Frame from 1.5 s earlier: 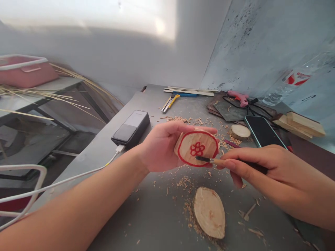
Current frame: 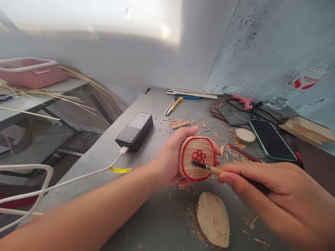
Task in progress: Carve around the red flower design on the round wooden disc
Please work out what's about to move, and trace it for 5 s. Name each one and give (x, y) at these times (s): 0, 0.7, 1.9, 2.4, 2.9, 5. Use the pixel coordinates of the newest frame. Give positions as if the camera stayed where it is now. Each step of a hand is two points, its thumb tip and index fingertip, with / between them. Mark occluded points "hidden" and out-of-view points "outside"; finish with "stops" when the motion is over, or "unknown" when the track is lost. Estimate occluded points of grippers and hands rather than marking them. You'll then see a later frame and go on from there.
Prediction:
wooden disc with red flower design: (197, 158) (197, 158) (199, 159) (199, 158) (200, 162) (205, 150)
wooden-handled carving tool: (230, 177) (226, 175) hidden (239, 172) (236, 178) (247, 158)
left hand: (197, 126)/(229, 149) (194, 127)/(226, 146) (197, 129)/(230, 151) (197, 127)/(226, 149) (201, 129)/(228, 154) (199, 121)/(228, 129)
right hand: (221, 175)/(216, 189) (217, 175)/(225, 196) unknown

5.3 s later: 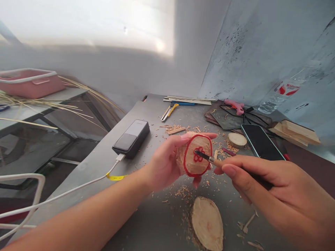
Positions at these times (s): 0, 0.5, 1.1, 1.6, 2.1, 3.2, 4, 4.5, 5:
wooden disc with red flower design: (197, 155) (192, 157) (189, 158) (189, 158) (191, 159) (191, 160) (192, 161) (196, 164) (201, 194)
wooden-handled carving tool: (231, 169) (228, 172) (217, 171) (216, 171) (218, 171) (219, 171) (231, 165) (251, 143) (252, 181)
left hand: (192, 134)/(221, 136) (192, 134)/(213, 144) (187, 135)/(209, 148) (188, 135)/(205, 146) (190, 136)/(206, 151) (191, 136)/(208, 153) (191, 132)/(216, 174) (192, 131)/(220, 157) (202, 146)/(224, 197)
right hand: (220, 168)/(220, 184) (218, 173)/(221, 193) (210, 171)/(199, 183) (210, 168)/(203, 188) (211, 169)/(206, 192) (207, 167)/(204, 189) (222, 164)/(214, 173) (249, 139)/(248, 141) (256, 168)/(249, 184)

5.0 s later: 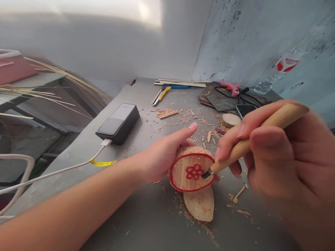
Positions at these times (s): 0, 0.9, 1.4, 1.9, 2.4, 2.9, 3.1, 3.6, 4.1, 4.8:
wooden-handled carving tool: (250, 143) (251, 147) (246, 150) (232, 141) (228, 145) (220, 145) (232, 145) (227, 142) (212, 146) (247, 146)
left hand: (195, 123)/(217, 171) (198, 126)/(219, 158) (203, 131)/(221, 171) (203, 133)/(225, 169) (203, 135)/(229, 164) (202, 135)/(227, 171) (203, 134)/(226, 166) (204, 135)/(224, 164) (202, 137)/(220, 157) (204, 135)/(211, 162)
right hand: (257, 126)/(246, 149) (228, 128)/(236, 145) (227, 120)/(248, 158) (217, 113)/(240, 141) (211, 118)/(239, 149) (206, 117)/(222, 140) (215, 117)/(235, 148) (210, 122)/(226, 151) (198, 125)/(208, 140) (229, 119)/(249, 154)

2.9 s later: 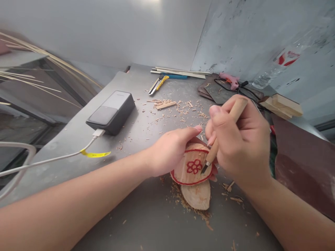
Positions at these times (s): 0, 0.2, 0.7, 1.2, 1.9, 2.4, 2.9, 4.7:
wooden-handled carving tool: (223, 136) (237, 135) (232, 132) (214, 137) (254, 136) (231, 130) (218, 138) (241, 146)
left hand: (203, 126)/(226, 162) (204, 125)/(225, 158) (205, 126)/(223, 155) (203, 128)/(220, 149) (204, 126)/(211, 153) (203, 125)/(216, 154) (202, 124)/(219, 155) (198, 125)/(206, 148)
right hand: (210, 106)/(225, 130) (221, 105)/(239, 139) (215, 110)/(230, 142) (200, 115)/(210, 131) (237, 107)/(255, 145) (216, 105)/(232, 135) (201, 115)/(215, 133) (224, 119)/(240, 158)

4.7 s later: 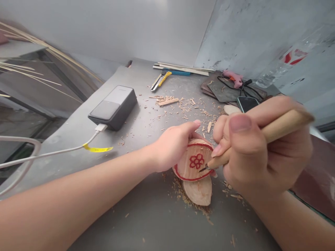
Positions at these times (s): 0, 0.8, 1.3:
wooden-handled carving tool: (250, 144) (215, 138) (243, 142)
right hand: (234, 116)/(248, 156) (204, 113)/(214, 136) (227, 120)/(245, 152)

